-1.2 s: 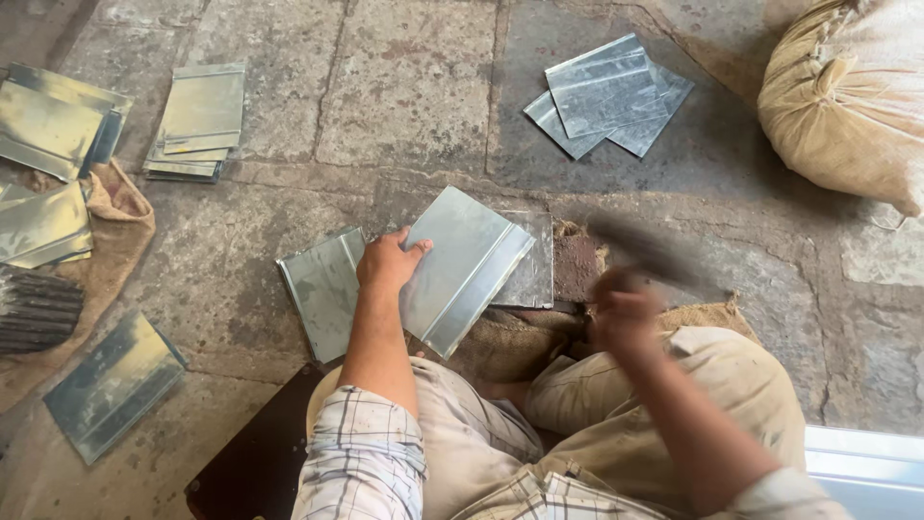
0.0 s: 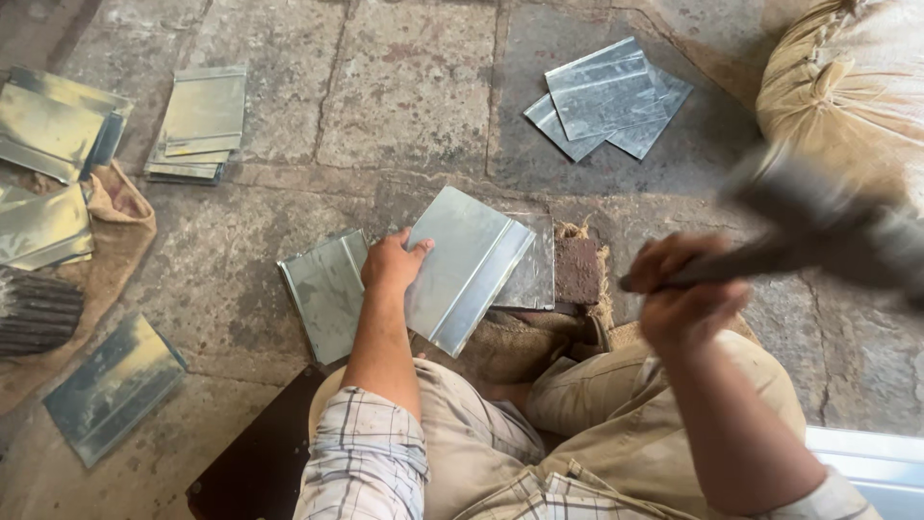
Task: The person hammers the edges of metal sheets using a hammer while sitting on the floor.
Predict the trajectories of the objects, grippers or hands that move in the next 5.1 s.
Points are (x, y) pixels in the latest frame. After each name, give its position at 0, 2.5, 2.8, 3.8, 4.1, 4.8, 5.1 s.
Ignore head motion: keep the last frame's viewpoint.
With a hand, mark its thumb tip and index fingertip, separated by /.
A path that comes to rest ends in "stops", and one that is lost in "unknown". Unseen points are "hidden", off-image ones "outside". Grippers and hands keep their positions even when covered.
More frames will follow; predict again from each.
hammer: (794, 248) (638, 167) (610, 270) (661, 174) (614, 274) (547, 286) (602, 212)
grooved metal sheet: (466, 270) (466, 260) (470, 260) (468, 257) stops
right hand: (701, 292)/(658, 279) (640, 241)/(631, 263) (598, 302)/(590, 308) (648, 247)/(638, 261) (601, 304)/(596, 308) (571, 299)/(574, 320) (615, 259)/(611, 281)

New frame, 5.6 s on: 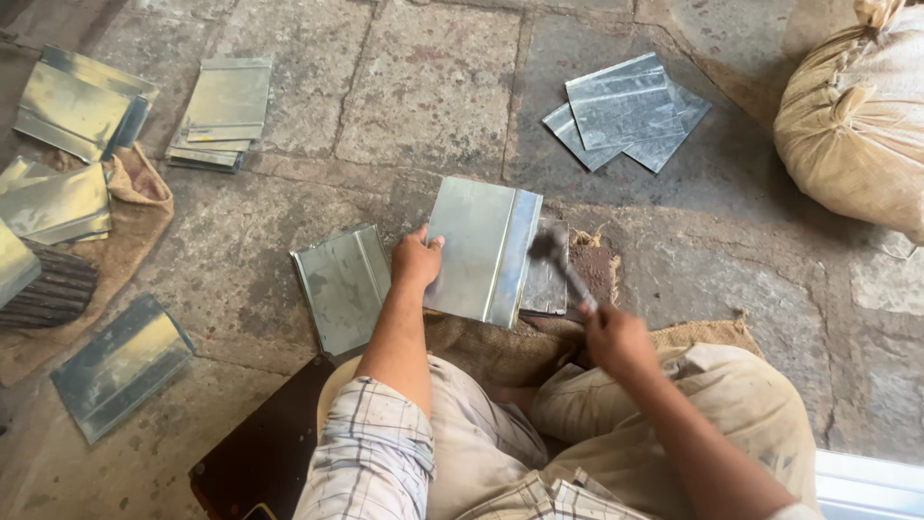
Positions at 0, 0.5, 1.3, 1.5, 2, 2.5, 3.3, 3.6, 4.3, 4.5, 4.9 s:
hammer: (567, 272) (627, 284) (555, 289) (669, 228) (573, 263) (559, 292) (571, 266) (795, 313) (761, 327) (556, 309) (611, 305)
grooved metal sheet: (481, 251) (483, 250) (479, 245) (481, 244) (479, 241) (477, 240) (471, 236) (471, 234) stops
left hand: (441, 237)/(423, 224) (441, 237)/(424, 222) (438, 233)/(424, 219) (435, 231)/(423, 217) (433, 231)/(422, 216) (433, 230)/(421, 216) (428, 229)/(416, 216) stops
right hand: (585, 310)/(590, 336) (597, 312)/(600, 326) (576, 322)/(587, 337) (653, 283)/(642, 289) (593, 308)/(605, 326) (574, 326)/(585, 331) (590, 308)/(595, 322) (695, 328)/(683, 311) (665, 332)/(655, 322) (579, 332)/(581, 332) (597, 337)/(598, 332)

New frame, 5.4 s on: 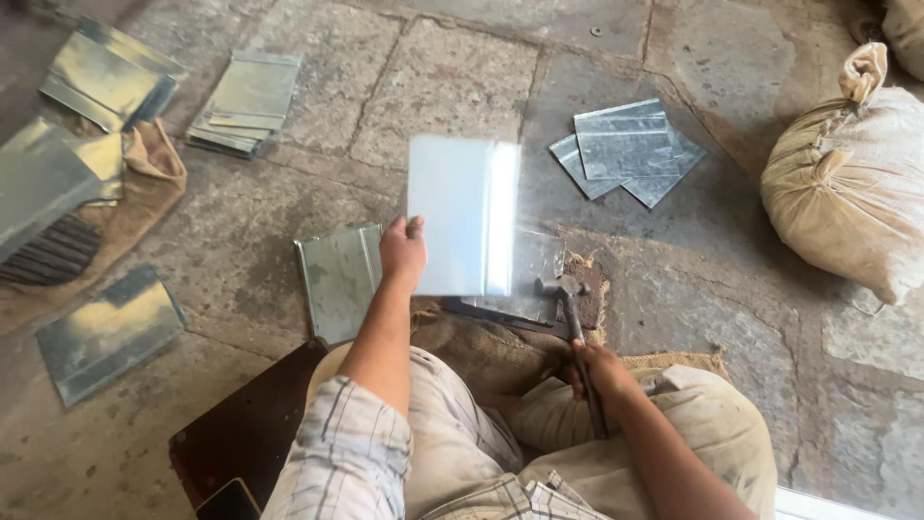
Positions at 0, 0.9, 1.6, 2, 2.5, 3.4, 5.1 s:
hammer: (575, 326) (672, 279) (556, 306) (809, 318) (698, 207) (801, 364) (653, 194)
grooved metal sheet: (463, 217) (484, 263) (479, 243) (481, 242) (482, 244) (493, 252) (495, 254)
left hand: (421, 214)/(420, 219) (452, 246)/(432, 247) (459, 240)/(422, 234) (460, 243)/(420, 238) (460, 243)/(421, 236) (470, 247)/(435, 230) (469, 247)/(438, 229)
right hand: (574, 339)/(569, 353) (649, 315)/(654, 298) (566, 334)/(570, 326) (804, 339)/(813, 314) (754, 283)/(718, 276) (714, 339)/(715, 312) (655, 266)/(655, 260)

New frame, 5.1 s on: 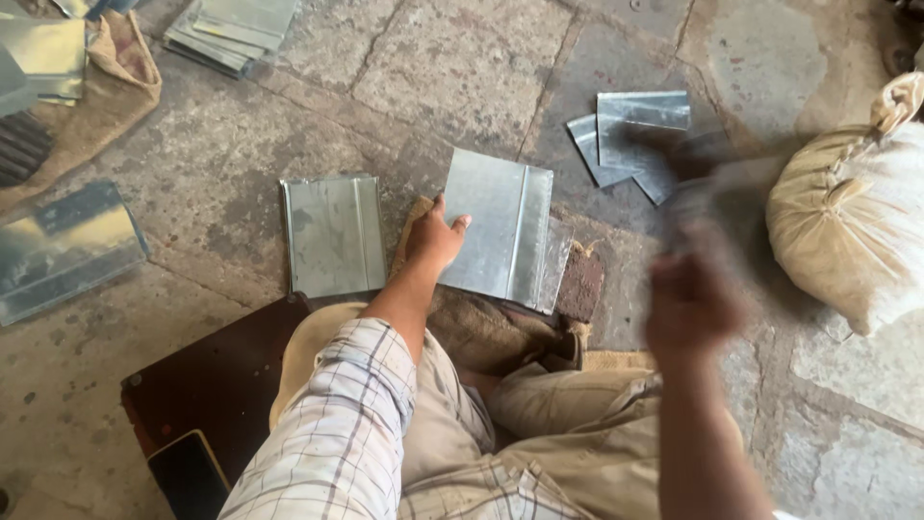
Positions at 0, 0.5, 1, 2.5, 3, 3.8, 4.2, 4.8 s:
hammer: (684, 195) (569, 266) (573, 288) (601, 233) (547, 279) (626, 214) (656, 269) (766, 276)
grooved metal sheet: (494, 227) (502, 230) (499, 232) (493, 243) (493, 246) (493, 253) (493, 255) (490, 259)
left hand: (469, 216)/(437, 191) (472, 219)/(443, 194) (471, 220)/(442, 193) (465, 226)/(442, 195) (465, 228)/(443, 198) (466, 232)/(447, 203) (464, 234)/(445, 205) (460, 239)/(442, 210)
right hand: (670, 272)/(671, 265) (578, 303)/(587, 301) (594, 315)/(590, 303) (602, 270)/(601, 274) (569, 296)/(567, 289) (625, 254)/(627, 251) (636, 270)/(636, 264) (689, 278)/(678, 279)

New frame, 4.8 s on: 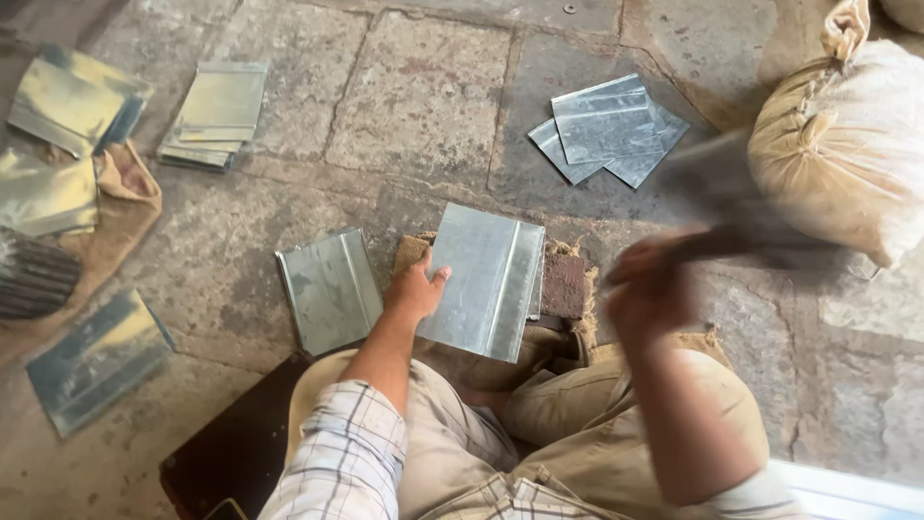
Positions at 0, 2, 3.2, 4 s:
hammer: (722, 238) (582, 257) (666, 217) (577, 293)
grooved metal sheet: (482, 282) (475, 301) (475, 302) (469, 278)
left hand: (448, 269)/(427, 246) (442, 286)/(423, 259) (439, 284)/(423, 257) (434, 259)/(432, 266)
right hand: (650, 257)/(641, 261) (597, 277)/(592, 281) (620, 248)/(622, 246) (567, 291)/(565, 303)

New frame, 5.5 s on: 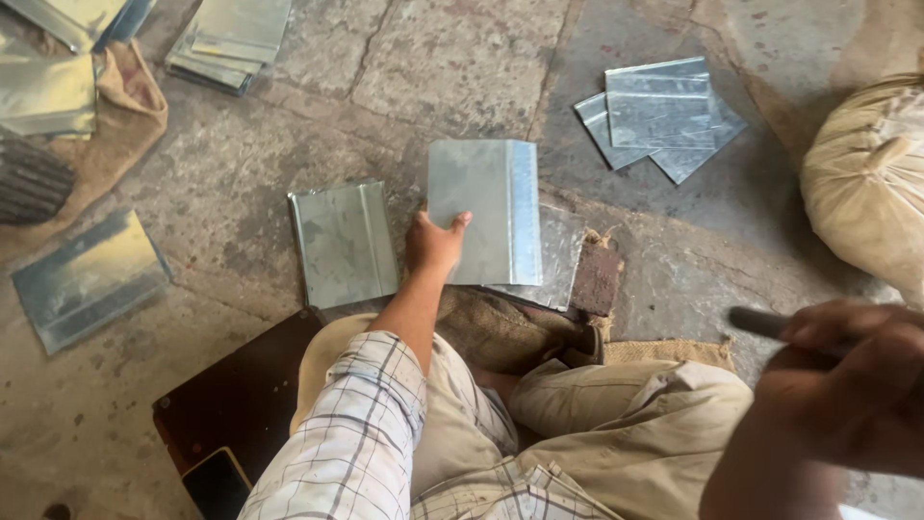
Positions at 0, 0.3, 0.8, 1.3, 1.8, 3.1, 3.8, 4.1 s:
hammer: (859, 339) (563, 278) (664, 335) (848, 358) (845, 215) (841, 208) (887, 305) (558, 295)
grooved metal sheet: (485, 212) (485, 211) (485, 211) (484, 210) (492, 214) (508, 237) stops
left hand: (470, 214)/(433, 219) (469, 216)/(433, 220) (468, 214)/(433, 222) (466, 213)/(430, 222) (472, 215)/(436, 218) (481, 229)/(447, 226) stops
right hand: (808, 334)/(812, 326) (579, 312)/(579, 303) (613, 329)/(614, 315) (785, 350)/(800, 324) (782, 303)/(779, 277) (776, 310)/(785, 278) (830, 333)/(833, 294) (583, 318)/(584, 306)

